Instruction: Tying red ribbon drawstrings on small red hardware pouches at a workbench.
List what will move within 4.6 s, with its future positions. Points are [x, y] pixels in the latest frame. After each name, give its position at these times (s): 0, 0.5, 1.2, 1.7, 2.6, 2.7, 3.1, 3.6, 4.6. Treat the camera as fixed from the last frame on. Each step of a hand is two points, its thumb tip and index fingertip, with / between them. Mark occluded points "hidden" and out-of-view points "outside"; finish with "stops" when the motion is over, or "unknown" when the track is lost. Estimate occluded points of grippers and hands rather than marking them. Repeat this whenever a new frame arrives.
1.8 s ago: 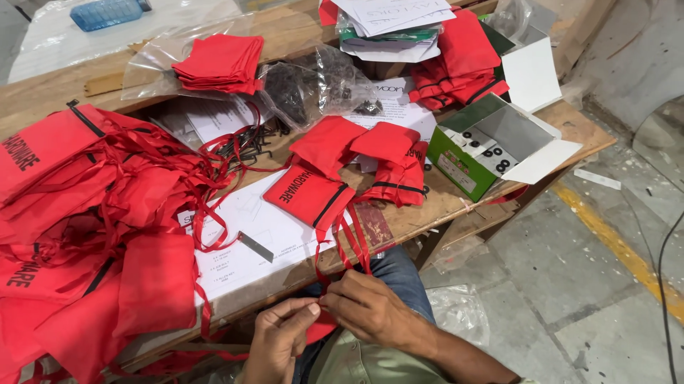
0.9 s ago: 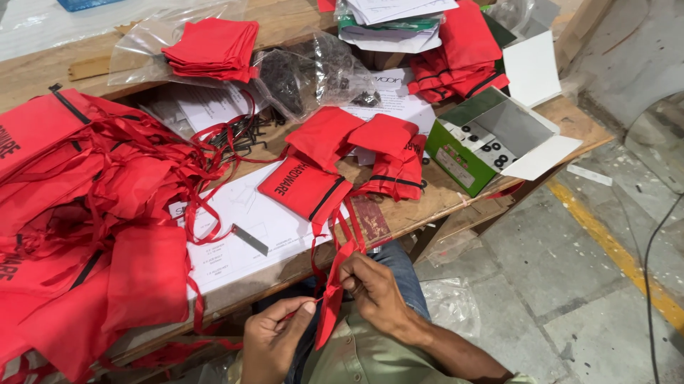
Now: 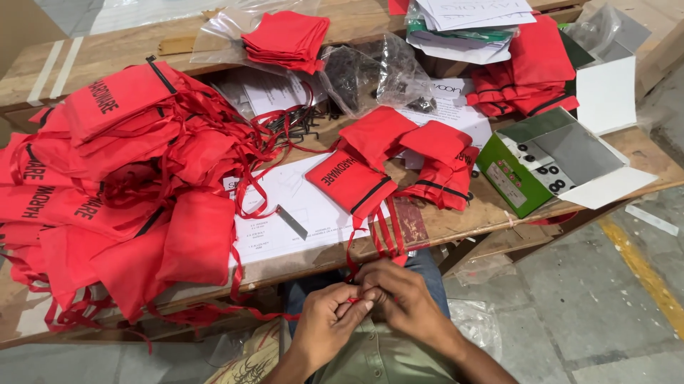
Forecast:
red HARDWARE pouch: [372, 279] [371, 301] [376, 299] [375, 298] [374, 296] [374, 297] [382, 296] [364, 146] [357, 158]
long red ribbon: [283, 317] [286, 306] [273, 324] [263, 321] [265, 321] [271, 324] [274, 320] [280, 307] [287, 328]
gray metal cutter blade: [292, 222] [292, 222] [292, 222] [292, 222] [292, 222] [292, 222] [292, 222] [292, 222] [285, 239]
left hand: [367, 302]/[364, 296] [359, 300]/[360, 287] [353, 298]/[356, 298] [353, 294]/[357, 290] [355, 296]/[359, 294] [355, 300]/[360, 299] [360, 304]/[366, 300] [346, 277]/[358, 274] [362, 344]/[360, 322]
right hand: [378, 296]/[368, 287] [366, 279]/[363, 283] [365, 303]/[360, 280] [364, 297]/[362, 281] [390, 272]/[389, 273] [388, 274]/[387, 277] [369, 315]/[363, 275] [394, 149]/[384, 137] [317, 292]/[299, 248]

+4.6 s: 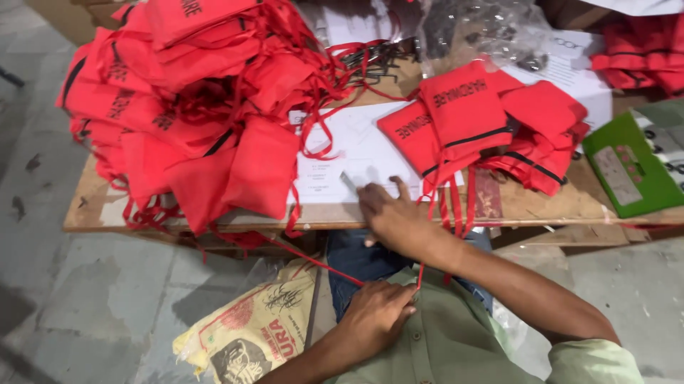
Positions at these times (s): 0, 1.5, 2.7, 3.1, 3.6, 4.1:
long red ribbon: [342, 274] [374, 282] [361, 269] [360, 271] [361, 270] [332, 264]
gray metal cutter blade: [352, 187] [444, 337] [447, 294] [441, 294] [445, 309] hidden
left hand: [412, 312]/[415, 291] [446, 337]/[455, 268] [447, 302]/[448, 283] [452, 308]/[447, 289] [439, 303]/[439, 245] [401, 278]/[408, 276]
right hand: [375, 249]/[367, 200] [487, 342]/[479, 330] [479, 298]/[479, 296] [475, 290]/[475, 287] [471, 298]/[470, 298] [572, 309]/[569, 302]

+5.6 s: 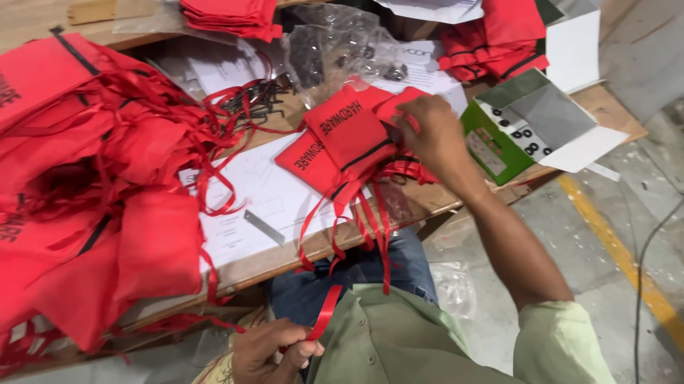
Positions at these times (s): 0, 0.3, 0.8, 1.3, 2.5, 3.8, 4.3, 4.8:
red HARDWARE pouch: [513, 19] outside outside outside [338, 169] stops
long red ribbon: [321, 320] [341, 286] [335, 258] [343, 261] [270, 317] [263, 312] [265, 325] [268, 317]
left hand: [311, 343]/[308, 336] [331, 309]/[326, 301] [329, 281]/[319, 274] [331, 278]/[330, 273] [340, 284]/[349, 277] [339, 303]/[340, 310] [346, 321]/[346, 295] [336, 315]/[344, 326]
right hand: [398, 121]/[402, 110] [490, 36]/[507, 30] [512, 27]/[523, 17] outside [360, 267]/[338, 256] [356, 311]/[348, 296] [366, 307]/[357, 304] [362, 328]/[345, 306]

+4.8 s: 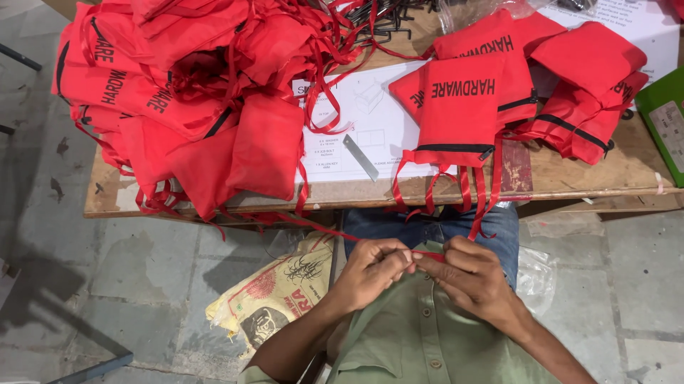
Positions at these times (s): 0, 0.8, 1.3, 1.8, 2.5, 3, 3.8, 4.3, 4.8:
red HARDWARE pouch: [460, 109] [460, 109] [460, 109] [460, 109] [468, 138] [465, 143] stops
long red ribbon: [342, 235] [342, 235] [333, 230] [386, 237] [420, 238] [413, 240] stops
left hand: [406, 256]/[410, 269] [412, 256]/[413, 241] [408, 232]/[412, 240] [388, 157]/[402, 149] [437, 196]/[440, 200] [429, 199]/[431, 198] stops
right hand: [429, 277]/[419, 251] [429, 256]/[423, 246] [425, 256]/[424, 247] [437, 230]/[436, 225] [467, 215]/[473, 209] [455, 221]/[454, 222] [444, 217]/[438, 220] [448, 212]/[439, 217] [446, 214]/[441, 211]

